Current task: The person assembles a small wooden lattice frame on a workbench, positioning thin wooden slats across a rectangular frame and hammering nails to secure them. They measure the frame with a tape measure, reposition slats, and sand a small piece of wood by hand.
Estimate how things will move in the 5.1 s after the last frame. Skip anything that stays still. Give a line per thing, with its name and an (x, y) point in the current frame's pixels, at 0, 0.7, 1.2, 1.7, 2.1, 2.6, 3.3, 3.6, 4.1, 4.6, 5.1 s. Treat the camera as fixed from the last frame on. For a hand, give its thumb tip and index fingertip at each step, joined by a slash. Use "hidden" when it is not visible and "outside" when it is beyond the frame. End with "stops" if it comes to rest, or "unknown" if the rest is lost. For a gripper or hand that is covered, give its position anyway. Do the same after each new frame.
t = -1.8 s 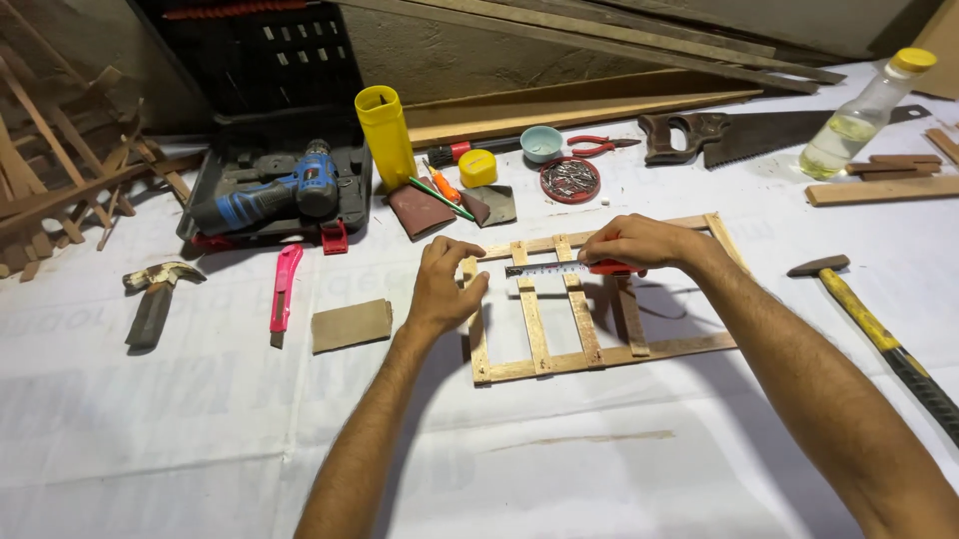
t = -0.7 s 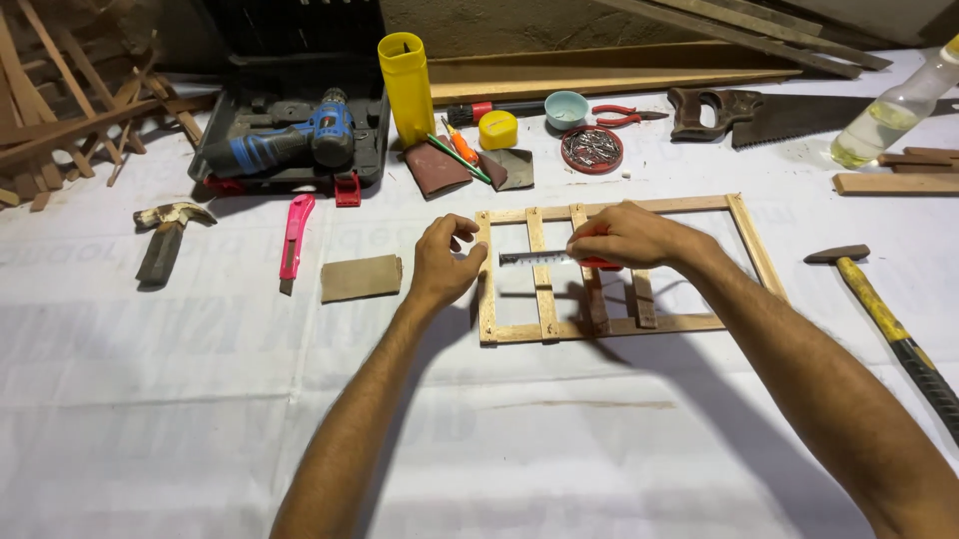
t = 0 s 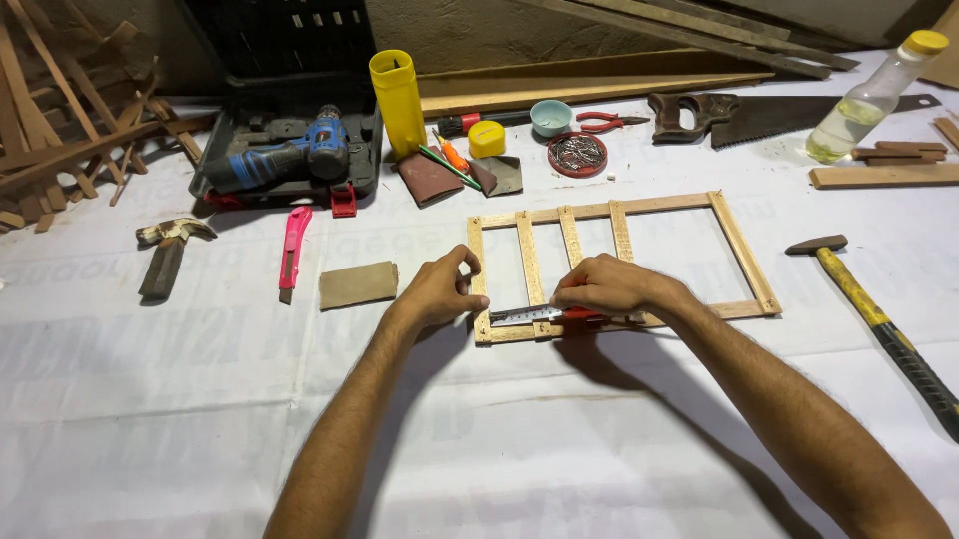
orange tape measure: (581, 313) (592, 314) (481, 296) (384, 241) (392, 230) stops
folded tan sandpaper: (358, 284) (358, 284) (358, 284) (358, 284) (358, 284) (370, 293) (552, 216) (593, 234) (582, 242) (552, 225) (599, 244)
left hand: (487, 305)/(474, 273) (492, 309)/(474, 276) (433, 306)/(424, 305) (354, 242)/(357, 229) (366, 239)/(365, 220) (364, 296)/(347, 271) (537, 194)/(529, 191) (590, 213)/(579, 210) (584, 222)/(588, 224) (542, 206)/(547, 224) (600, 271)/(592, 271)
right hand: (557, 300)/(561, 303) (569, 303)/(573, 302) (469, 341)/(463, 272) (376, 280)/(369, 214) (386, 264)/(383, 209) (428, 258)/(430, 218) (604, 225)/(597, 198) (633, 240)/(604, 197) (613, 233)/(601, 204) (629, 204)/(601, 204) (593, 212)/(588, 185)

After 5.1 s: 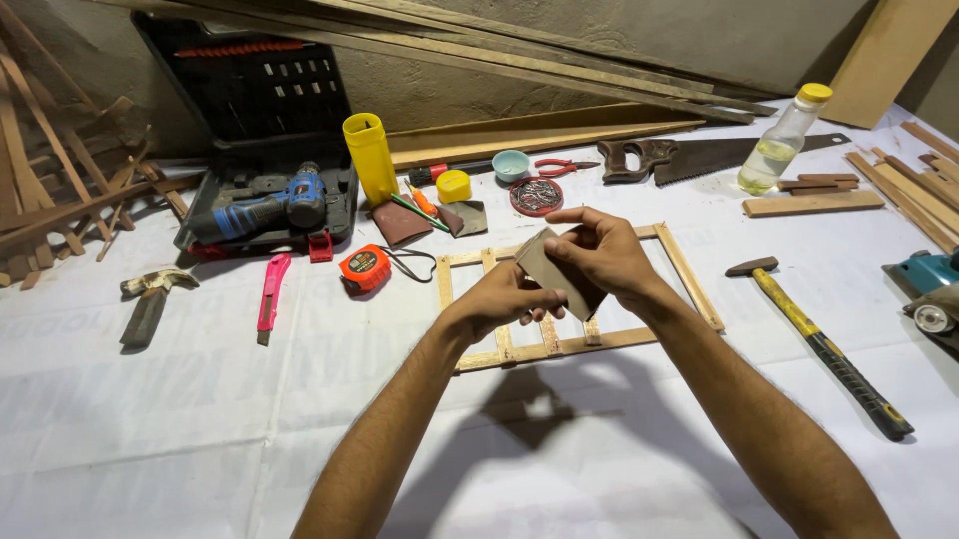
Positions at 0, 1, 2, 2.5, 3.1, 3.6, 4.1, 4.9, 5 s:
folded tan sandpaper: (560, 274) (550, 308) (546, 274) (565, 327) (538, 263) (545, 297) (548, 291) (568, 316) (570, 324)
left hand: (562, 297)/(556, 299) (551, 338)/(542, 330) (530, 294)/(529, 295) (541, 352)/(541, 345) (523, 289)/(526, 280) (522, 322)/(530, 310) (523, 321)/(528, 310) (544, 337)/(547, 332) (542, 348)/(551, 335)
right hand: (551, 244)/(547, 221) (573, 334)/(556, 309) (563, 292)/(549, 272) (583, 352)/(571, 331) (582, 300)/(535, 271) (588, 331)/(541, 301) (577, 318)/(546, 295) (609, 348)/(566, 320) (594, 355)/(568, 325)

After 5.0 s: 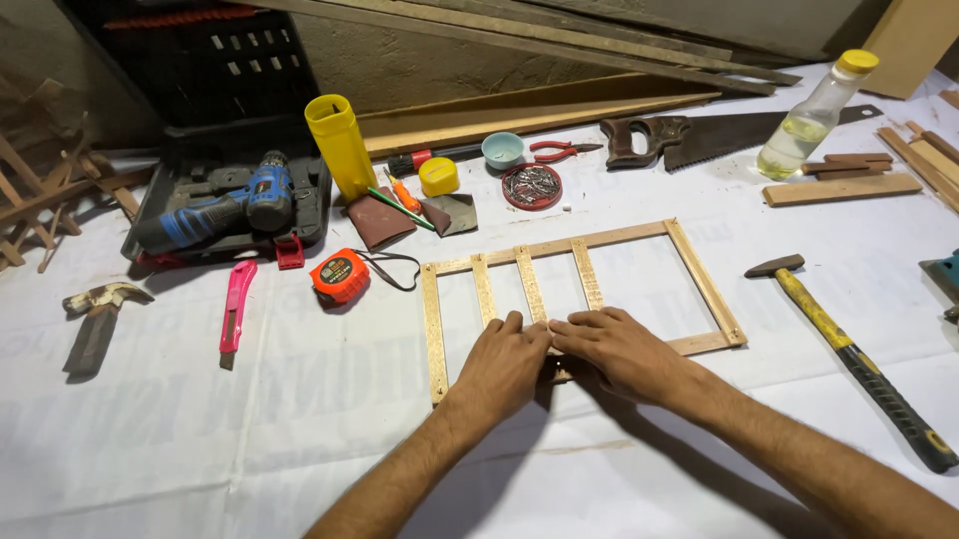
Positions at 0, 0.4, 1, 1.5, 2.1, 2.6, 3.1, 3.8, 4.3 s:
folded tan sandpaper: (550, 340) (526, 281) (577, 183) (598, 185) (492, 347) (485, 290) (489, 342) (482, 300) (479, 275)
left hand: (521, 363)/(531, 348) (504, 306)/(514, 283) (467, 208)/(467, 194) (444, 214)/(453, 196) (475, 373)/(484, 331) (461, 302)/(477, 287) (465, 355)/(478, 336) (465, 309)/(465, 310) (452, 286)/(452, 280)
right hand: (577, 369)/(549, 337) (567, 307)/(527, 284) (620, 200)/(582, 188) (646, 214)/(609, 184) (517, 366)/(492, 339) (520, 310)/(485, 286) (522, 364)/(491, 337) (529, 319)/(481, 299) (498, 283)/(480, 265)

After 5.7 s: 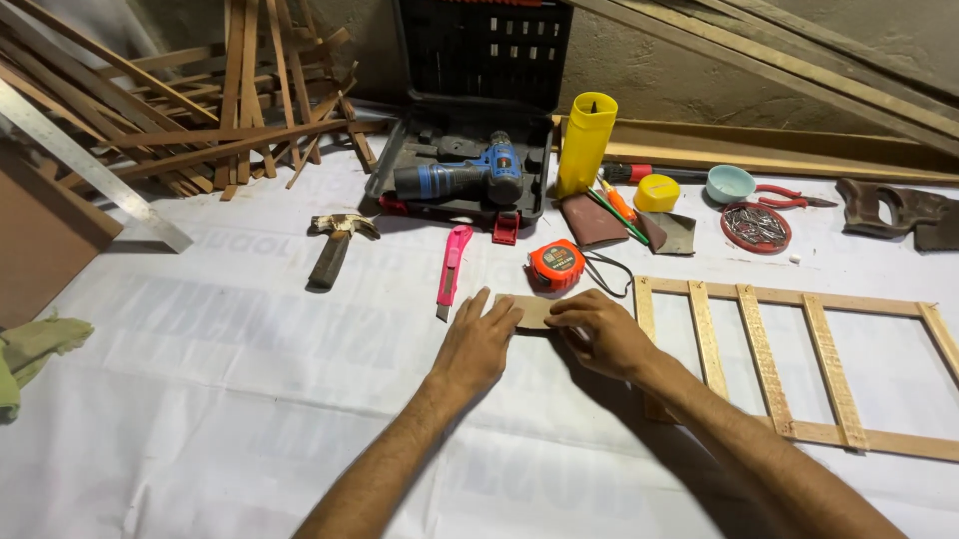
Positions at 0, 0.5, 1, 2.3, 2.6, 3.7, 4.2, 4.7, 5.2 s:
folded tan sandpaper: (530, 311) (521, 309) (512, 307) stops
thin wooden slat: (833, 370) (833, 370) (816, 362) (788, 362) (782, 363) stops
left hand: (507, 332)/(516, 313) (573, 315)/(571, 291) (730, 334)/(721, 323) (755, 372)/(742, 324) (756, 372)/(744, 323) (757, 364)/(732, 318) (799, 311)/(794, 278) (740, 240)/(733, 224) (717, 237)/(712, 228)
right hand: (567, 339)/(550, 322) (620, 315)/(621, 306) (814, 325)/(807, 330) (808, 364)/(809, 362) (792, 368)/(803, 354) (862, 365)/(872, 344) (861, 357)/(867, 334) (787, 249)/(788, 242) (749, 240)/(745, 232)

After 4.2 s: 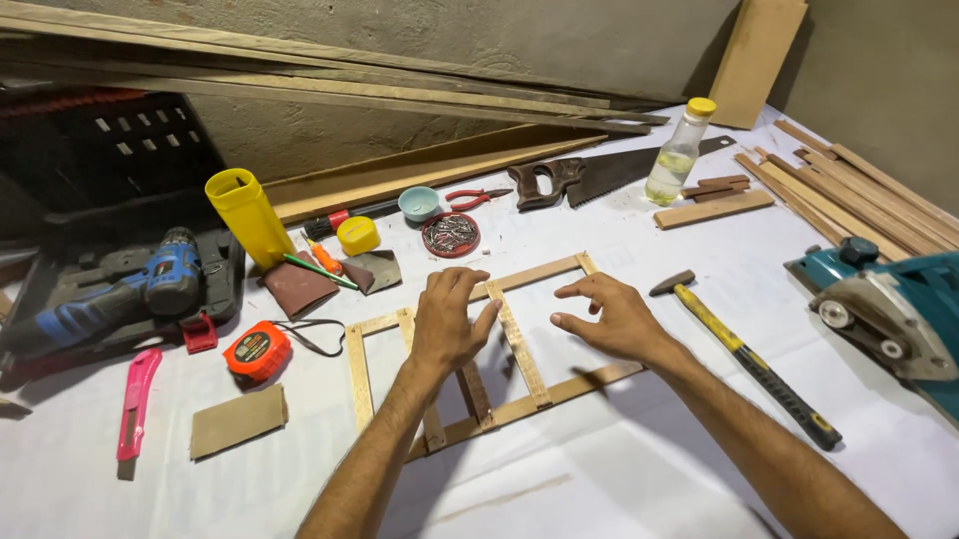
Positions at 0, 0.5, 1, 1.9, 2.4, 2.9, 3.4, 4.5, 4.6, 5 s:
hammer with yellow and black handle: (737, 347) (737, 347) (737, 347) (737, 347) (737, 347) (737, 347) hidden (750, 311) (717, 303) (600, 302)
small metal nail: hidden hidden hidden (480, 232) (494, 207) (544, 224) (681, 231) (617, 254) (583, 253) (484, 262)
left hand: (496, 304)/(483, 278) (459, 250)/(449, 238) (455, 249)/(450, 242) (451, 218)/(450, 217) (482, 210)/(485, 201) (533, 230)/(524, 210) (678, 237)/(673, 223) (618, 259)/(615, 250) (584, 257)/(579, 251) (482, 261)/(478, 260)
right hand: (556, 321)/(559, 298) (499, 243)/(502, 235) (480, 242)/(476, 235) (484, 230)/(478, 229) (507, 208)/(499, 212) (573, 200)/(561, 235) (692, 230)/(688, 255) (749, 277)/(751, 289) (700, 266)/(709, 284) (559, 289)/(577, 269)

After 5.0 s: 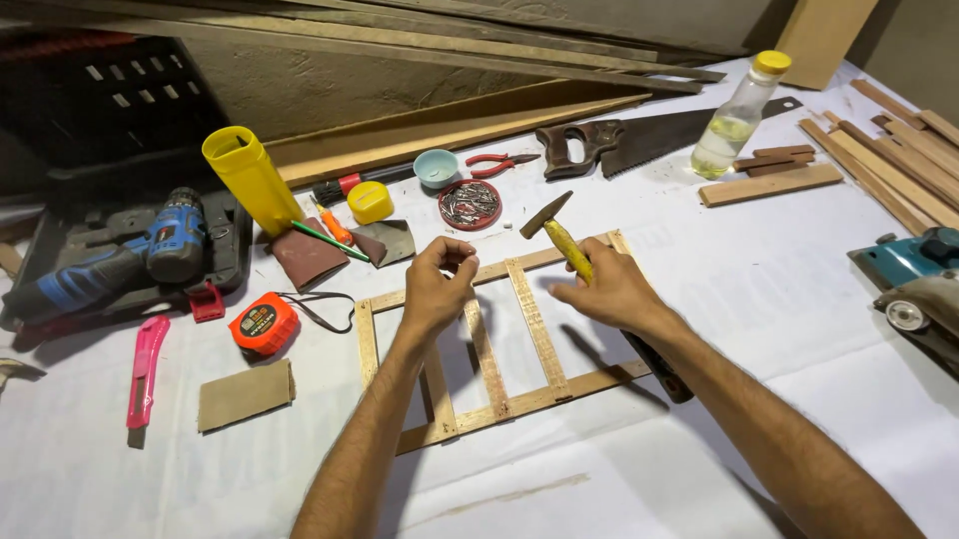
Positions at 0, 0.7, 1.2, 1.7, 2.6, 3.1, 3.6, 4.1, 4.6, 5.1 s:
hammer with yellow and black handle: (602, 293) (579, 305) (567, 303) (566, 301) (583, 296) (571, 303) (583, 299) (599, 304) (574, 306) (579, 303)
small metal nail: (475, 256) (500, 261) (501, 263) (503, 264) (506, 268) (503, 269) (506, 269) (504, 278) stops
left hand: (472, 255)/(468, 254) (497, 260)/(494, 256) (497, 263)/(495, 260) (502, 267)/(497, 264) (509, 271)/(503, 269) (508, 272)/(503, 269) (506, 273)/(502, 271) (524, 345)/(519, 304) (528, 350)/(514, 317) (531, 353)/(517, 324)
right hand: (553, 290)/(575, 267) (520, 320)/(557, 278) (518, 322)/(552, 286) (518, 322)/(554, 288) (554, 282)/(548, 244) (547, 296)/(533, 263) (552, 287)/(546, 255) (571, 294)/(563, 261) (546, 293)/(533, 269) (546, 294)/(527, 266)

